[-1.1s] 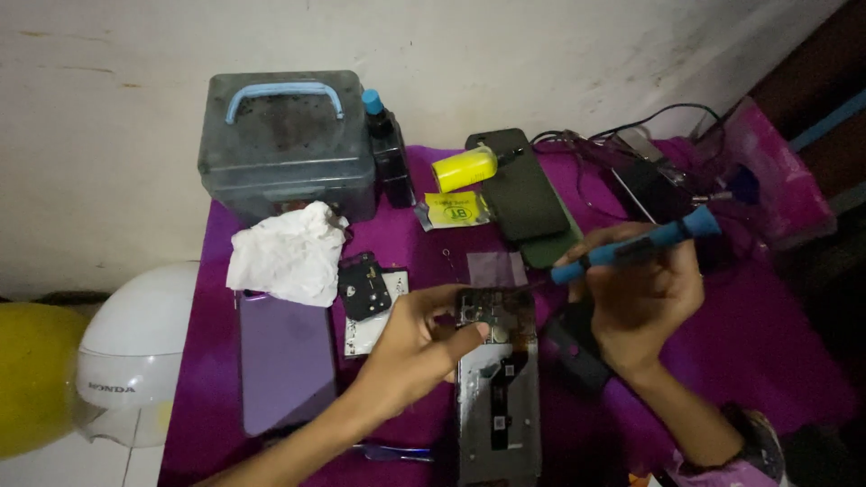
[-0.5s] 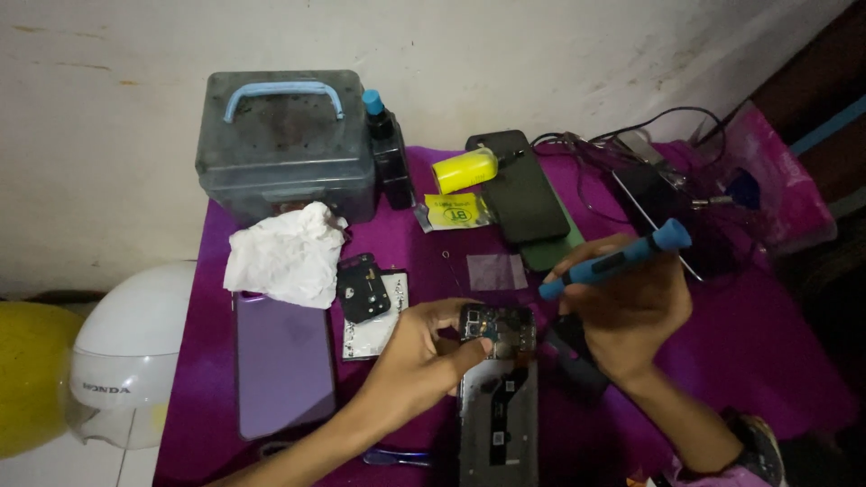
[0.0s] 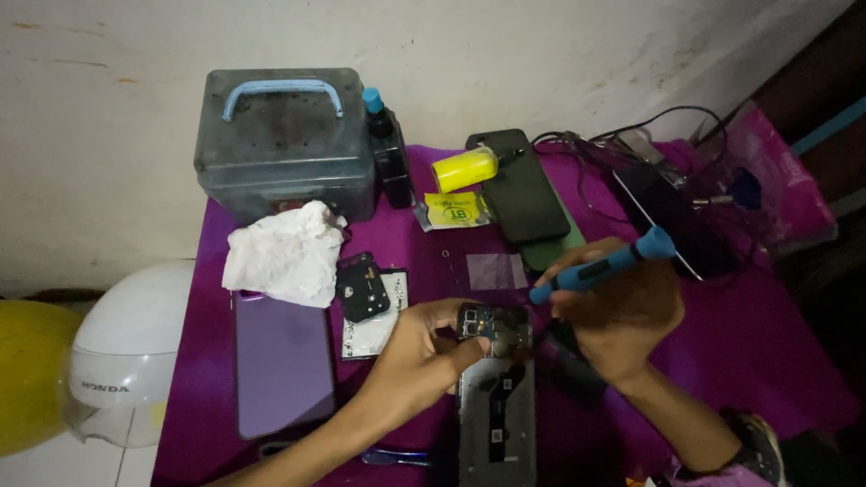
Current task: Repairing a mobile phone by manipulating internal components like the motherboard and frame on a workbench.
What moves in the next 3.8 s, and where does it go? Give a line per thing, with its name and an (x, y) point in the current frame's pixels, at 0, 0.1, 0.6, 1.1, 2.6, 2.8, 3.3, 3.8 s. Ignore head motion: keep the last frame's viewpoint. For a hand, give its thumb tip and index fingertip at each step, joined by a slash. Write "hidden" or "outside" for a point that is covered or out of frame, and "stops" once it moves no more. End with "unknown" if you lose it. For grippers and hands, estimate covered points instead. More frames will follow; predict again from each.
opened phone with exposed motherboard: (497, 398) (497, 399) (497, 400) (496, 399) (477, 393) stops
blue precision screwdriver: (599, 269) (598, 269) (586, 275) (581, 288) (616, 301) (622, 297) (646, 308) (636, 315)
left hand: (492, 339)/(499, 339) (491, 338)/(496, 347) (492, 339)/(496, 349) (488, 342)/(496, 344) (471, 331)/(487, 320) (475, 341)/(485, 332) stops
right hand: (584, 281)/(582, 261) (596, 282)/(580, 263) (530, 296)/(566, 268) (518, 300)/(538, 294) (664, 303)/(620, 292) (594, 311)/(649, 308) (615, 328)/(578, 297) (604, 324)/(644, 321)

